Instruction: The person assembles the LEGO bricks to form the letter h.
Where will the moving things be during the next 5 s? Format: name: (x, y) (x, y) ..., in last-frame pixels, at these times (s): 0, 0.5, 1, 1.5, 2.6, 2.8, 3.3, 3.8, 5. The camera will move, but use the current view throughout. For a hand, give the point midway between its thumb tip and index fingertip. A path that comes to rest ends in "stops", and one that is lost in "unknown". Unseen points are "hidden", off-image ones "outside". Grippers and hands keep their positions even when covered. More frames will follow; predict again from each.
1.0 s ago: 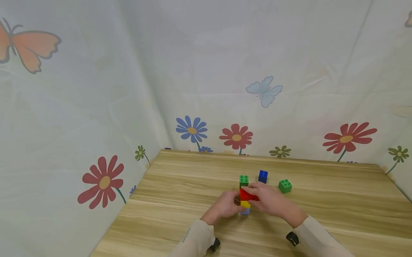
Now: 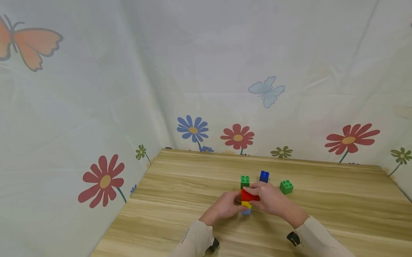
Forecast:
right hand: (241, 195) (242, 195) (242, 194) (242, 194) (241, 195) (241, 195) (237, 194) (236, 194) (248, 184)

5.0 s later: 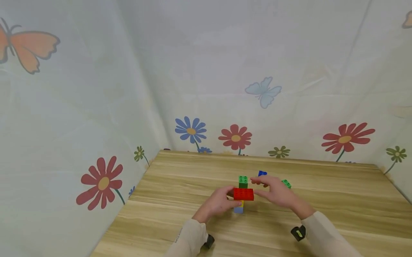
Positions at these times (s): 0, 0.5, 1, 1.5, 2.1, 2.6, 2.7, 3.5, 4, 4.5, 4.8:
green and yellow brick stack: (243, 183) (243, 183) (243, 183) (243, 183) (246, 183) (253, 189) (253, 190) (258, 198) (257, 201) stops
left hand: (237, 196) (235, 196) (235, 196) (235, 196) (235, 196) (236, 195) (236, 195) (243, 191) (246, 193) stops
right hand: (246, 184) (246, 180) (243, 178) (240, 178) (240, 179) (246, 184) (247, 184) (252, 191) (251, 195) stops

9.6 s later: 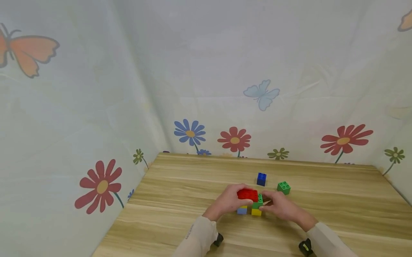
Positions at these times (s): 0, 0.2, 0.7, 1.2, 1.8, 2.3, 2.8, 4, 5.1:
green square brick: (283, 188) (283, 188) (283, 188) (283, 188) (283, 188) (283, 188) (284, 190) (277, 189) (264, 184)
right hand: (251, 201) (251, 201) (260, 196) (274, 184) (274, 185) (273, 186) (273, 189) (269, 185) (255, 181)

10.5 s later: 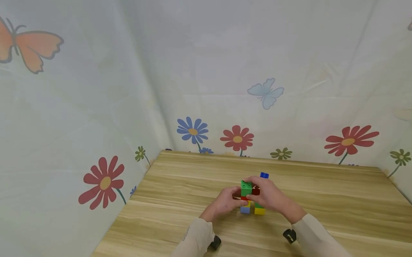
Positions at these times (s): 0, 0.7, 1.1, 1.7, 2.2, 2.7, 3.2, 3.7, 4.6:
right hand: (239, 188) (241, 186) (248, 184) (260, 179) (259, 175) stops

